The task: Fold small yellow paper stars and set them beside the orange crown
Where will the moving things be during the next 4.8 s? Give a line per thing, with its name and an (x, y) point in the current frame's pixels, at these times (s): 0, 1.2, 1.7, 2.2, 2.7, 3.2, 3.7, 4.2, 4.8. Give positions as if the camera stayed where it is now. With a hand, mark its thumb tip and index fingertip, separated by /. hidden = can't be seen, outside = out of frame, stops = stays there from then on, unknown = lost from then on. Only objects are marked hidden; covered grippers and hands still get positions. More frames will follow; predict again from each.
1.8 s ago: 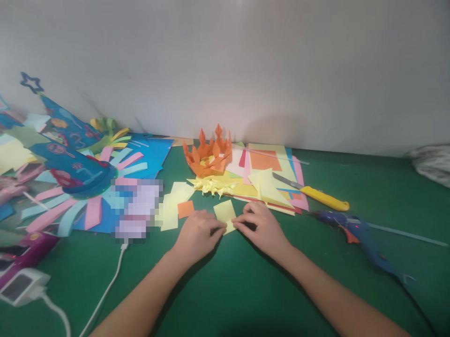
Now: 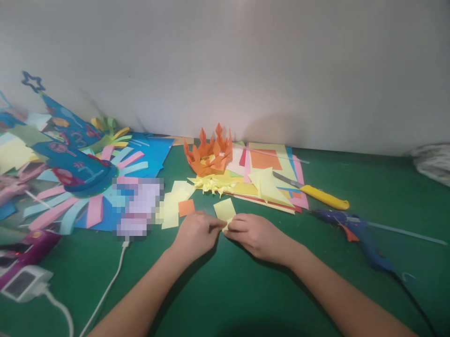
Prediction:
small yellow paper sheet: (226, 212) (227, 215) (234, 219) (234, 217) (237, 222) (235, 225) stops
left hand: (219, 226)/(228, 226) (224, 227)/(227, 231) (227, 227)/(233, 233) (234, 232)/(237, 235) (235, 233)/(237, 236) (233, 232)/(239, 234) (233, 232)/(239, 233) (233, 232)/(239, 234) (232, 229)/(234, 230)
right hand: (233, 238)/(224, 240) (250, 218)/(244, 223) (242, 215)/(234, 198) (238, 212)/(233, 200) (239, 211)/(234, 210) (236, 215)/(231, 213) (236, 223)/(233, 223) (236, 223)/(237, 226) (239, 225)/(235, 227)

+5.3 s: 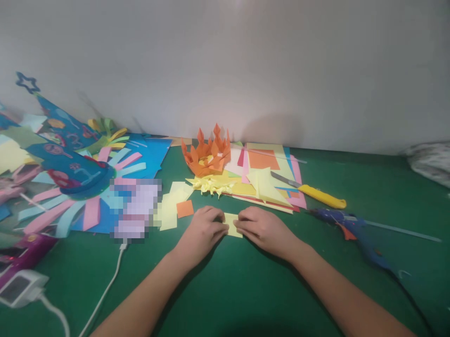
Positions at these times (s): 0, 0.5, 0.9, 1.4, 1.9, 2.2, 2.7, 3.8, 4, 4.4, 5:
right hand: (238, 227)/(235, 229) (240, 227)/(236, 226) (241, 224)/(236, 220) (242, 213)/(235, 207) (237, 212)/(237, 216) (239, 217)/(241, 224) (238, 218)/(237, 223) (239, 229)/(236, 229) stops

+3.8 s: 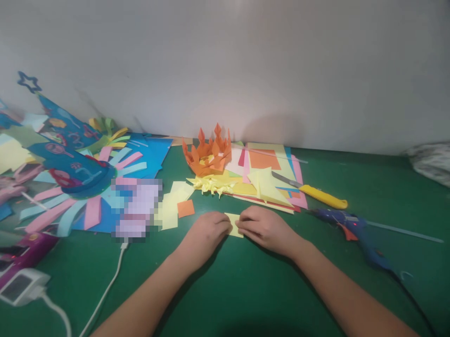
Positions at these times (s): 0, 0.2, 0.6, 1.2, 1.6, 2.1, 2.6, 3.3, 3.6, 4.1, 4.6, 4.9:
left hand: (231, 230)/(233, 233) (232, 230)/(233, 236) (231, 229)/(232, 235) (231, 230)/(233, 233) (231, 228)/(232, 236) (231, 230)/(233, 233) (231, 230)/(235, 229) (228, 228)/(231, 230) (228, 227)/(234, 228) (227, 227)/(233, 227) (233, 233)/(227, 218) (235, 232)/(228, 229)
right hand: (240, 229)/(237, 229) (239, 229)/(237, 229) (239, 228)/(236, 225) (238, 230)/(238, 227) (239, 229)/(238, 228) (240, 227)/(238, 227) (240, 223)/(236, 224) (237, 221)/(225, 217) (241, 217)/(230, 219) (250, 215)/(239, 216) (242, 216)/(233, 204) (247, 207)/(241, 196)

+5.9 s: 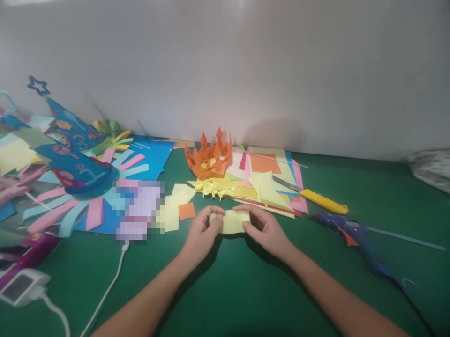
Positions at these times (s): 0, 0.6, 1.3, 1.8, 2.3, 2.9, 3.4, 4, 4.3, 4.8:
small yellow paper sheet: (231, 222) (230, 224) (230, 227) (231, 228) (232, 230) (232, 231) (232, 231) (231, 231) (230, 231) (226, 223)
left hand: (223, 217)/(223, 216) (225, 221)/(221, 213) (223, 223)/(221, 210) (226, 223)/(222, 211) (228, 225)/(226, 214) (228, 226)/(225, 216) (227, 227)/(222, 217) (224, 226)/(221, 217) (226, 227)/(223, 218) (222, 221)/(217, 213)
right hand: (243, 222)/(234, 210) (241, 223)/(234, 215) (238, 222)/(236, 220) (237, 222)/(236, 221) (236, 221)/(237, 222) (237, 223)/(238, 223) (237, 229)/(236, 216) (237, 226)/(240, 215) (239, 226)/(243, 215) (233, 230)/(236, 215)

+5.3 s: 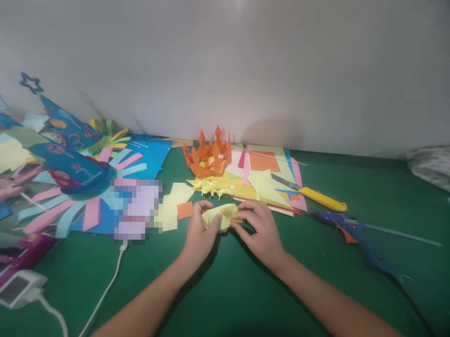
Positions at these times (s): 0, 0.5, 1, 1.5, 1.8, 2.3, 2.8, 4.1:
right hand: (234, 221)/(233, 219) (235, 224)/(227, 229) (234, 225)/(227, 229) (233, 227)/(227, 230) (234, 225)/(227, 221) (234, 224)/(229, 225) (234, 224)/(228, 225) (230, 231)/(230, 225)

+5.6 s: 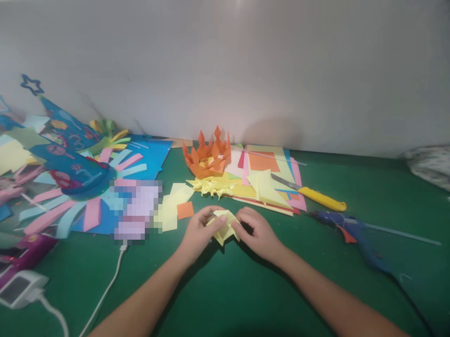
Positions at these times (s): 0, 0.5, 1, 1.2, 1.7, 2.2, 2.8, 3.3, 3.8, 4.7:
small yellow paper sheet: (224, 227) (226, 232) (230, 237) (231, 236) (230, 238) (229, 238) (224, 228) (235, 233) (238, 235) (237, 218)
left hand: (228, 216)/(225, 213) (225, 213)/(223, 216) (228, 216)/(224, 222) (227, 217)/(224, 222) (229, 218)/(226, 222) (231, 218)/(227, 222) (223, 211)/(220, 210) (232, 226)/(231, 224) (234, 229)/(232, 223) (232, 217)/(226, 218)
right hand: (233, 221)/(243, 233) (234, 224)/(245, 235) (231, 223)/(245, 235) (232, 221)/(246, 234) (233, 223)/(247, 235) (232, 222)/(245, 236) (234, 217)/(239, 229) (235, 216)/(236, 223) (237, 214)/(239, 226) (238, 220)/(236, 204)

